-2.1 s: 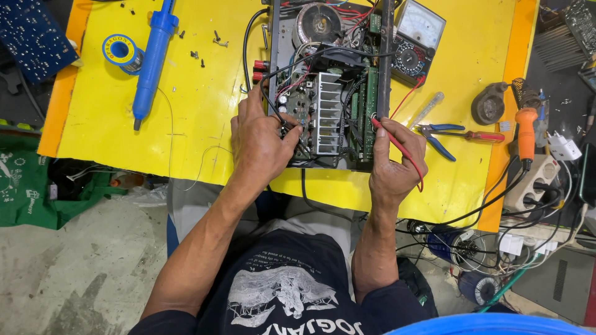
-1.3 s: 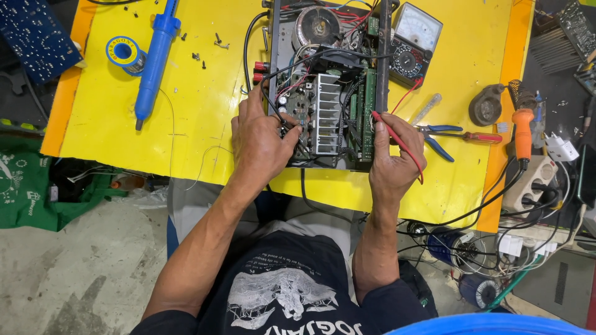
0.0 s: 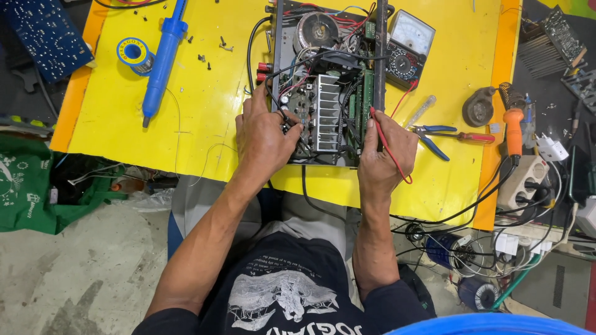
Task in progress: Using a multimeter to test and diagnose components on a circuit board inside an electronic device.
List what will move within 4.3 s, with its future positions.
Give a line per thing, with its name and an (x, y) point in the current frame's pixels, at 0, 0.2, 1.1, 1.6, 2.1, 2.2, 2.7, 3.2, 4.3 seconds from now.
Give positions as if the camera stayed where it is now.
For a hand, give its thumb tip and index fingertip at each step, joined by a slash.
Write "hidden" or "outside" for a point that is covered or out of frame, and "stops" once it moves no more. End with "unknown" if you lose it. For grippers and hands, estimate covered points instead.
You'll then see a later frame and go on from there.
red multimeter test probe: (379, 129) (379, 129) (378, 125) (378, 121) (380, 123) (383, 120) (381, 118) (382, 115) (387, 109)
right hand: (371, 120)/(375, 113) (370, 118)/(374, 112) (370, 115)/(374, 109) (372, 113)/(375, 108) (374, 115)/(376, 109) (375, 114)/(378, 107) (374, 112)/(376, 105) (373, 109)/(376, 100) (374, 100)/(378, 91)

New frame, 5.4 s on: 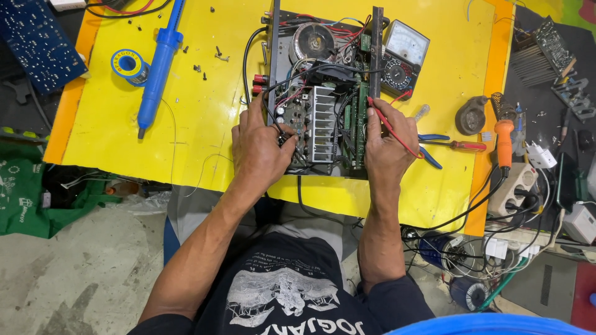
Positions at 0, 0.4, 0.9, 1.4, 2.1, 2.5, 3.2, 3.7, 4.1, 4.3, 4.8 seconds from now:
right hand: (372, 108)/(375, 100) (371, 106)/(373, 99) (370, 106)/(374, 98) (370, 107)/(373, 99) (371, 105)/(374, 98) (370, 105)/(374, 97) (369, 98)/(373, 88) stops

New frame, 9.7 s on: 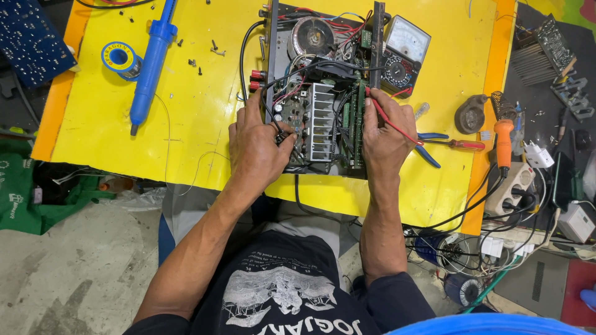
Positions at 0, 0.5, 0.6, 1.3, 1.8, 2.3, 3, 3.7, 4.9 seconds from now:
red multimeter test probe: (378, 107) (378, 106) (378, 106) (378, 105) (378, 106) (401, 152) (368, 180) stops
right hand: (369, 98)/(373, 89) (369, 97)/(372, 89) (369, 97)/(372, 89) (368, 96)/(372, 87) (369, 97)/(372, 89) (391, 144)/(398, 136) (362, 167)/(363, 166) (362, 167)/(360, 163) (362, 165)/(361, 161)

